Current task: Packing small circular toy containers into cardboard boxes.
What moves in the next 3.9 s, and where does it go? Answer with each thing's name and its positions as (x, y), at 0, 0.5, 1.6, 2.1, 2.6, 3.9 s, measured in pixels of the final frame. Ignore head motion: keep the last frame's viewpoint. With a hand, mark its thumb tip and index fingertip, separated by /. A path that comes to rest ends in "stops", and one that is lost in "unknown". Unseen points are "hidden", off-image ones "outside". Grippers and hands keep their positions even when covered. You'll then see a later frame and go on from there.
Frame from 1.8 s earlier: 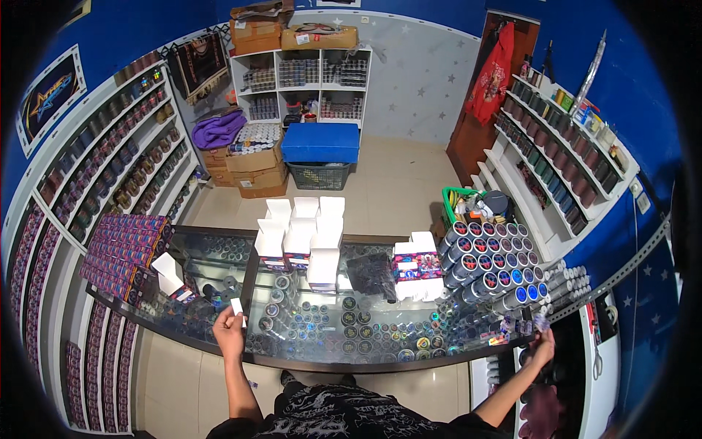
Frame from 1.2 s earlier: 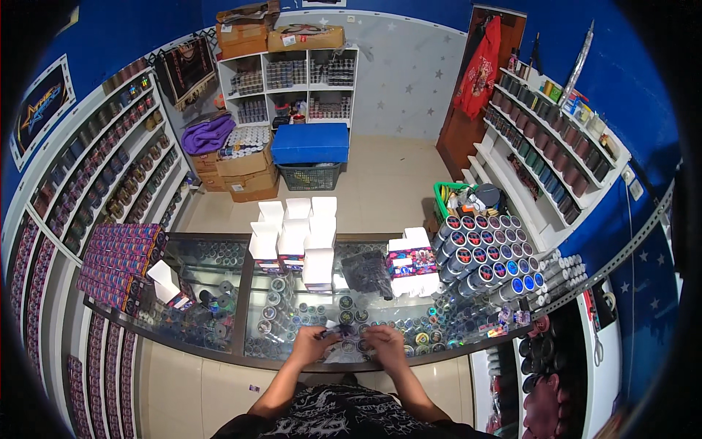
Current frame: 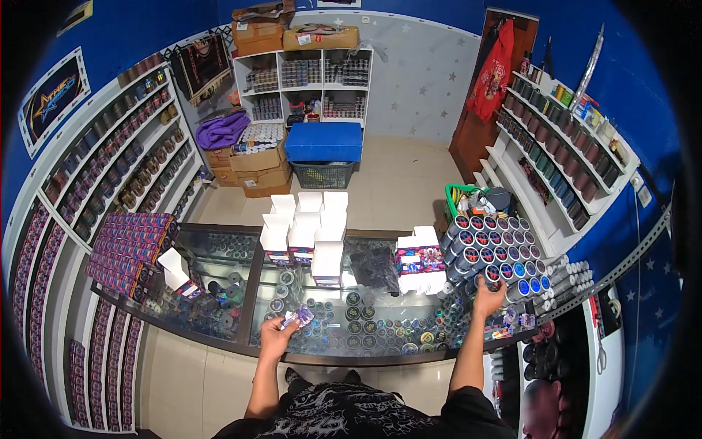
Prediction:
blue thread spool with round printed top: (493, 277) (438, 307) (319, 329) (276, 304) (265, 302) (237, 293)
small purple plastic packet: (304, 316) (304, 314) (259, 315) (231, 306) (222, 311) (209, 317)
small white-backed label: (288, 319) (290, 319) (256, 318) (231, 309) (221, 314) (203, 305)
left hand: (297, 322)/(297, 325) (299, 321)/(299, 325) (260, 318)/(260, 323) (229, 311)/(230, 317) (220, 315)/(222, 320) (191, 317)/(196, 314)
right hand: (481, 277)/(497, 279) (427, 311)/(446, 307) (313, 343)/(322, 320) (268, 313)/(285, 295) (259, 312)/(272, 293) (217, 320)/(219, 324)

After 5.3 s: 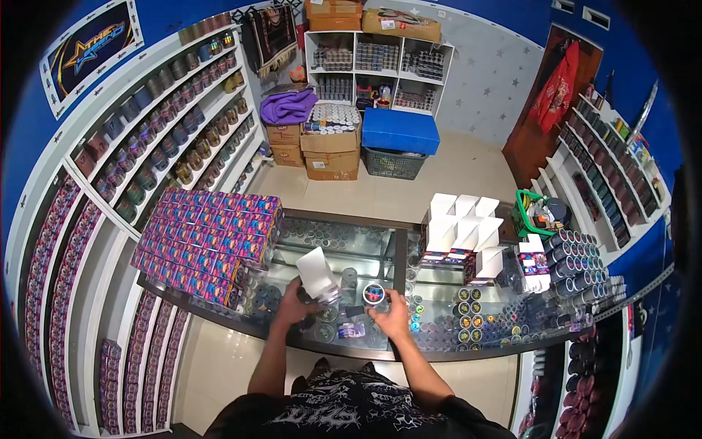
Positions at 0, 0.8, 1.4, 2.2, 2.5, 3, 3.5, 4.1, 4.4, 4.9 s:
blue thread spool with round printed top: (375, 296) (369, 294) (348, 265) (323, 251) (332, 241) (369, 242) (380, 253) (349, 274) (336, 266) (313, 274)
printed cardboard box with white flaps: (319, 280) (315, 274) (303, 264) stops
left hand: (319, 299)/(296, 272) (330, 319)/(325, 296) (343, 287)/(343, 251) (317, 271)/(318, 237) (325, 257)/(324, 223) (354, 267)/(352, 226) (363, 274)/(365, 240) (338, 288)/(339, 249) (330, 281)/(331, 248) (308, 280)/(313, 245)
right hand: (369, 310)/(384, 294) (362, 313)/(374, 290) (361, 289)/(375, 262) (332, 275)/(347, 252) (340, 260)/(353, 237) (377, 257)/(389, 237) (387, 268)/(402, 237) (369, 284)/(380, 263) (353, 280)/(367, 265) (339, 285)/(347, 269)

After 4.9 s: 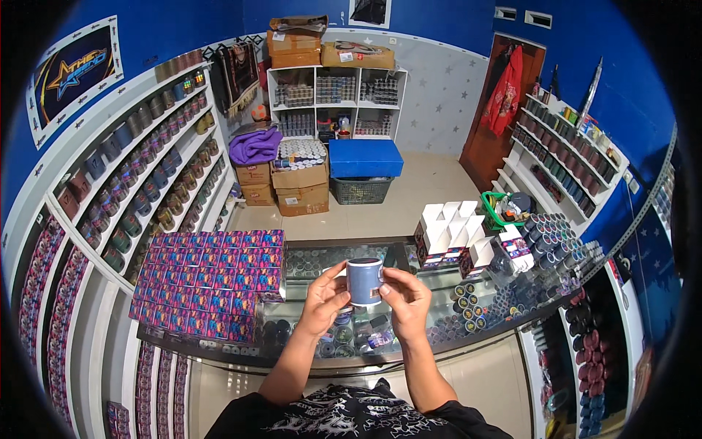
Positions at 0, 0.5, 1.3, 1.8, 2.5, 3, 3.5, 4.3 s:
blue thread spool with round printed top: (364, 281) (374, 275) (387, 274) (385, 275) (391, 273) (391, 286) (378, 300) (377, 298)
left hand: (351, 292)/(347, 260) (361, 291)/(353, 256) (391, 303)/(366, 253) (388, 303)/(366, 254) (394, 298)/(373, 256) (391, 302)/(384, 277) (371, 313)/(367, 294) (322, 326)/(303, 291)
right hand: (382, 288)/(387, 273) (389, 285)/(393, 269) (411, 288)/(422, 270) (406, 287)/(417, 270) (406, 286)/(411, 260) (392, 301)/(398, 275) (380, 310)/(384, 289) (371, 312)/(377, 284)

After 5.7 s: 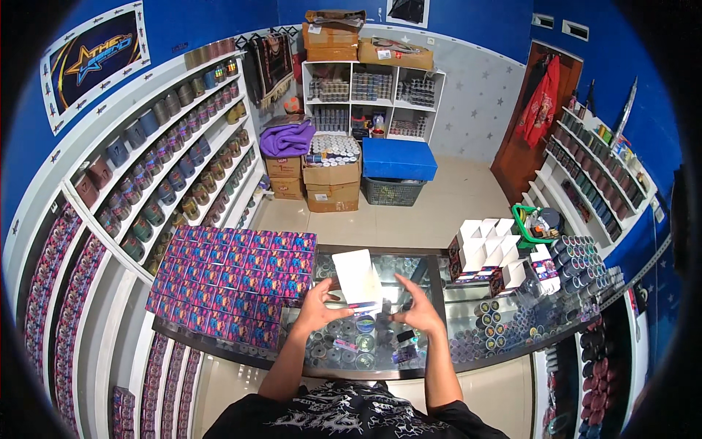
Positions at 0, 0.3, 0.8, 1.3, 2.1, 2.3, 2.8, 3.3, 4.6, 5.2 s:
blue thread spool with round printed top: (389, 308) (405, 313) (395, 290) (373, 298) (372, 303) hidden hidden hidden hidden (366, 297)
printed cardboard box with white flaps: (360, 286) (371, 285) (376, 289) (359, 297) (361, 299) (366, 298) (374, 296) (369, 296) stops
left hand: (351, 311)/(344, 280) (357, 314)/(349, 281) (363, 317)/(353, 282) (356, 313)/(348, 281) (361, 317)/(355, 282) (363, 319)/(357, 284) (363, 321)/(359, 283) (368, 317)/(355, 278) (376, 318)/(372, 290) (360, 310)/(359, 291)
right hand: (391, 319)/(395, 278) (403, 321)/(404, 300) (388, 307)/(391, 274) (370, 313)/(369, 286) (373, 316)/(366, 288) (374, 323)/(363, 292) (377, 324)/(364, 289) (376, 326)/(364, 286) (402, 305)/(394, 267) (378, 313)/(381, 282)

